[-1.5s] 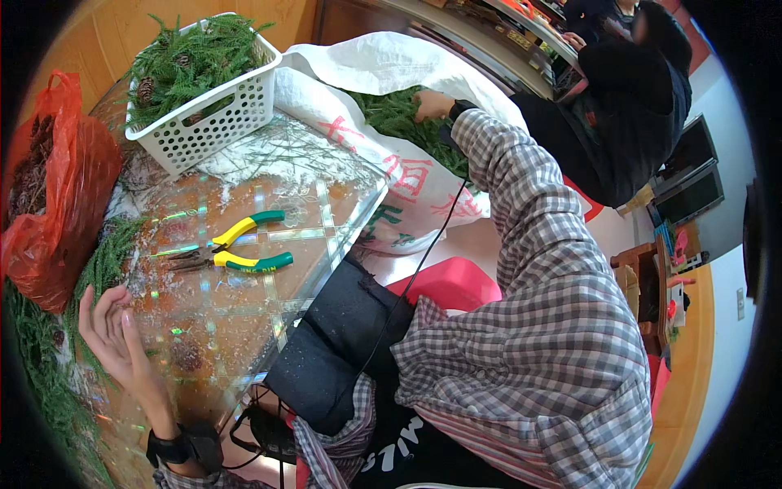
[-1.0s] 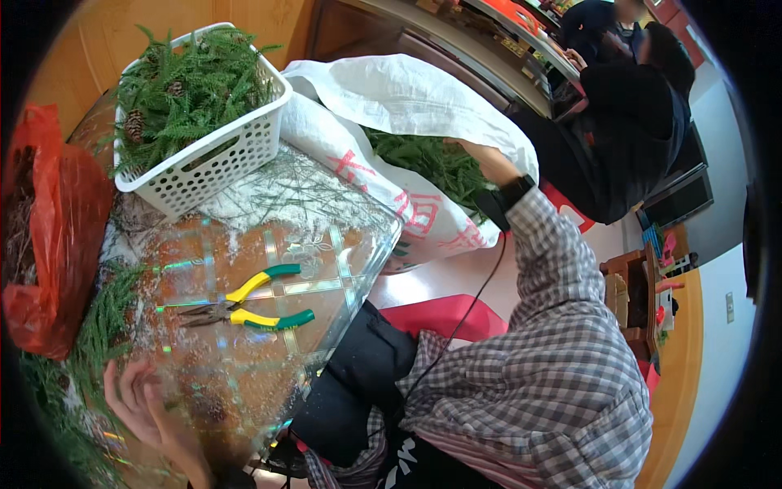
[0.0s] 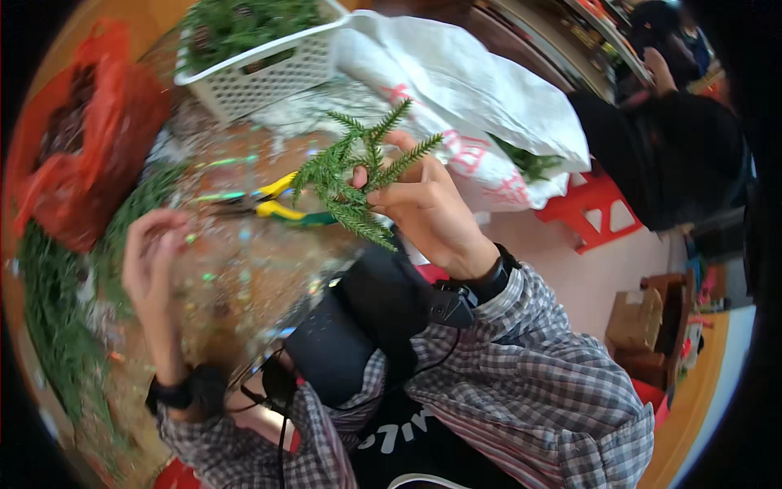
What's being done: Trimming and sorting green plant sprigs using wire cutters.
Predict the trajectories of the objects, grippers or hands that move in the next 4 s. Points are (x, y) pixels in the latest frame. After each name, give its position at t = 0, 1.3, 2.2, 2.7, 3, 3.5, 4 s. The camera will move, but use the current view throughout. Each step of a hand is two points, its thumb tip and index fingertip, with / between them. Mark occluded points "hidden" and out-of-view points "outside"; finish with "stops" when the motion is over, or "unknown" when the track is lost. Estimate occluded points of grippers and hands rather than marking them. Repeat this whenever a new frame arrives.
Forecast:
green conifer sprig: (357, 169) (181, 224) (164, 216) (132, 215) (124, 220) stops
left hand: (167, 236)/(170, 213) (168, 232)/(176, 201) (150, 230)/(154, 205) (122, 230)/(125, 212) (113, 231)/(118, 215) stops
right hand: (377, 197)/(371, 136) (172, 214)/(164, 199) (118, 134)/(119, 124) (72, 112)/(67, 106) (47, 147)/(41, 144) (54, 102)/(58, 97) unknown

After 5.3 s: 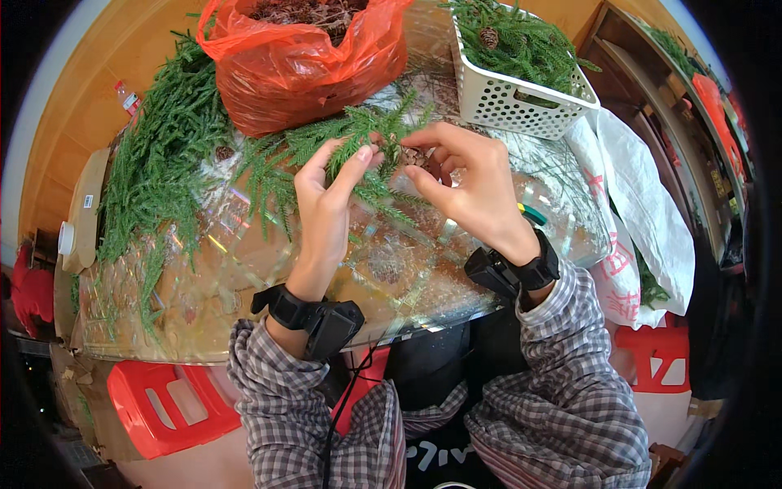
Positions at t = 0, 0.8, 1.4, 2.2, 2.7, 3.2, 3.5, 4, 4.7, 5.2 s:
green conifer sprig: (371, 149) (381, 169) (387, 168) (383, 169) (375, 173) (414, 205) (433, 219) (441, 243) (440, 255) (439, 257)
brown wired pine cone: (413, 158) (412, 169) (418, 170) (417, 170) (410, 172) (436, 211) (455, 226) (454, 262) (450, 279) (449, 283)
left hand: (362, 148)/(369, 138) (382, 168)/(379, 161) (386, 171)/(380, 158) (382, 167)/(381, 154) (384, 171)/(384, 161) (443, 225)/(430, 202) (447, 252)/(439, 207) (451, 269)/(442, 230) (447, 291)/(445, 255) (445, 294)/(450, 253)
right hand: (415, 171)/(411, 142) (415, 185)/(411, 152) (422, 185)/(419, 155) (420, 178)/(417, 154) (411, 184)/(414, 159) (476, 192)/(477, 163) (463, 196)/(445, 165) (485, 218)/(452, 204) (479, 250)/(472, 235) (473, 257)/(469, 243)

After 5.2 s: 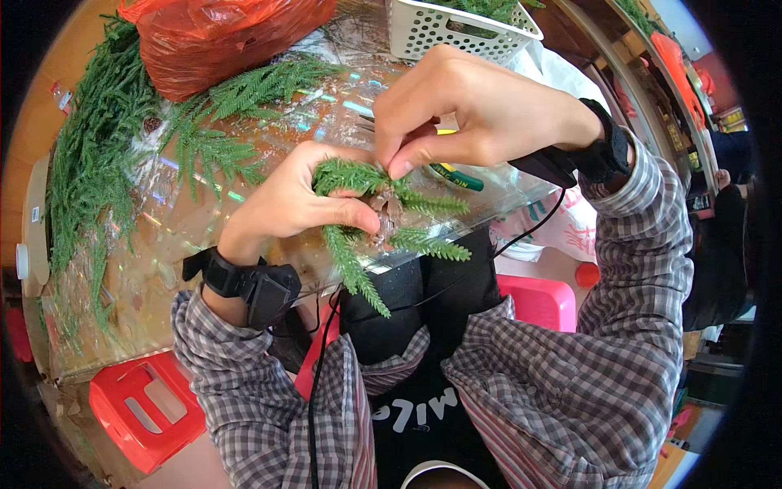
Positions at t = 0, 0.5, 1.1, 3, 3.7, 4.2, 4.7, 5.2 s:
green conifer sprig: (369, 186) (345, 146) (336, 107) (335, 163) (324, 138) (323, 127) (321, 157) (329, 168)
brown wired pine cone: (385, 214) (363, 156) hidden (349, 185) hidden hidden (331, 177) (345, 192)
left hand: (380, 224)/(383, 182) (372, 172)/(357, 139) (314, 129)/(315, 116) (346, 185)/(361, 148) (331, 152)/(341, 117) (339, 136)/(339, 102) (313, 177)/(359, 139) (335, 194)/(366, 163)
right hand: (404, 176)/(398, 162) (376, 124)/(376, 109) (356, 91)/(359, 102) (410, 131)/(376, 114) (370, 103)/(368, 95) (382, 97)/(371, 91) (394, 125)/(360, 106) (419, 157)/(398, 138)

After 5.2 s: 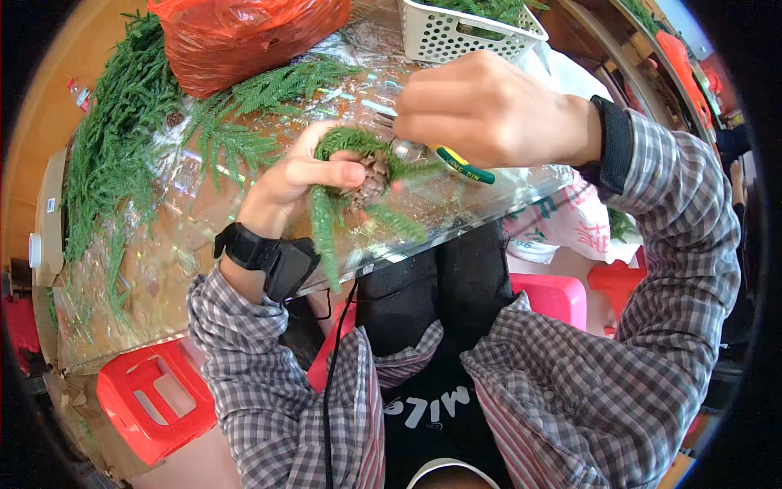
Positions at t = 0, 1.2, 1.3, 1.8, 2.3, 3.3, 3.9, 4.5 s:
green conifer sprig: (354, 156) (349, 111) (349, 111) (352, 135) (343, 154) (357, 119) (359, 151) (359, 165)
brown wired pine cone: (369, 178) (361, 118) (364, 117) (366, 151) (353, 178) hidden (375, 164) (375, 187)
yellow and green pliers: (437, 147) (438, 135) (441, 126) (460, 117) (471, 126) (460, 125) (467, 126) (474, 140)
left hand: (361, 177)/(388, 154) (371, 125)/(360, 102) (371, 124)/(361, 102) (363, 150)/(377, 128) (333, 180)/(377, 150) (363, 132)/(354, 107) (382, 176)/(371, 142) (369, 207)/(384, 161)
right hand: (437, 147)/(418, 129) (449, 164)/(463, 134) (451, 153)/(468, 132) (473, 135)/(467, 102) (485, 139)/(471, 105) (469, 148)/(464, 118) (485, 143)/(472, 104) (489, 154)/(474, 117)

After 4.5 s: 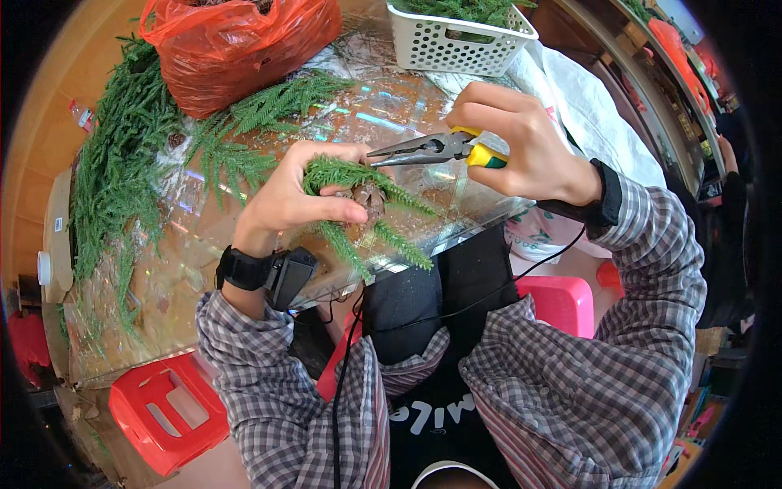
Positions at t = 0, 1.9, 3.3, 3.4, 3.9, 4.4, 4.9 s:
green conifer sprig: (351, 181) (369, 181) (356, 158) (358, 165) (362, 197) (381, 199) (373, 208)
brown wired pine cone: (368, 202) (389, 192) (376, 171) (372, 184) (373, 223) (400, 216) (408, 209)
yellow and green pliers: (464, 147) (459, 154) (480, 129) (480, 133) (484, 120) (467, 165) (471, 178)
left hand: (362, 222)/(376, 174) (392, 212)/(392, 169) (378, 187)/(360, 167) (376, 200)/(369, 171) (362, 227)/(392, 203) (396, 231)/(407, 189) (401, 218)/(410, 190)
right hand: (481, 160)/(462, 124) (477, 170)/(460, 132) (495, 146)/(482, 108) (495, 147)/(482, 108) (499, 141)/(483, 100) (485, 186)/(463, 143) (492, 189)/(472, 151)

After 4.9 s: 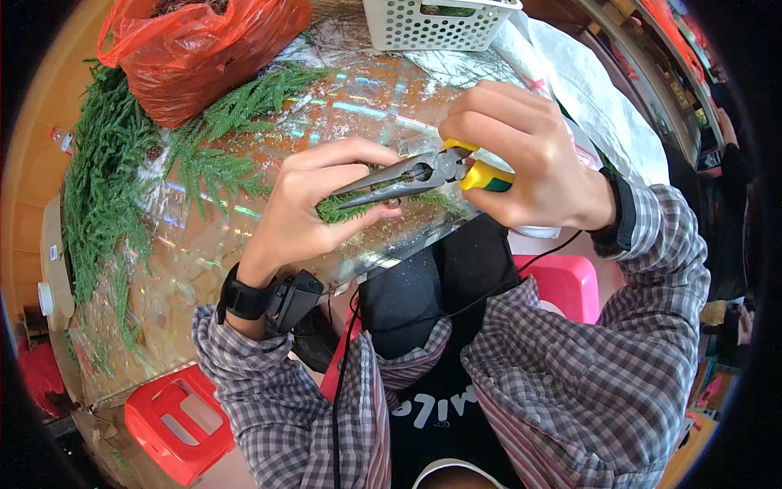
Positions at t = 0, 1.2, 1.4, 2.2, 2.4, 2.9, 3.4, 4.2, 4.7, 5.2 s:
green conifer sprig: (354, 205) (354, 173) (351, 170) (335, 139) (336, 140) (335, 144) (339, 150) (328, 138) (327, 143) (333, 154)
brown wired pine cone: (392, 203) (377, 170) (378, 172) (348, 152) (351, 153) (357, 151) (366, 155) (351, 146) (354, 154) (362, 166)
yellow and green pliers: (459, 165) (431, 131) (434, 126) (454, 125) (466, 108) (468, 130) (470, 126) (456, 89) (461, 91) (468, 92)
left hand: (386, 213)/(393, 183) (375, 180)/(366, 146) (378, 185)/(369, 152) (353, 157)/(350, 128) (356, 161)/(352, 129) (365, 162)/(333, 153) (372, 173)/(350, 155) (327, 122)/(328, 150) (328, 126)/(327, 147) (335, 133)/(322, 168)
right hand: (483, 174)/(458, 136) (456, 143)/(435, 113) (455, 133)/(437, 104) (466, 139)/(479, 118) (470, 129)/(485, 105) (477, 147)/(474, 113) (479, 145)/(473, 109) (482, 103)/(460, 61) (487, 107)/(468, 60) (497, 94)/(474, 56)

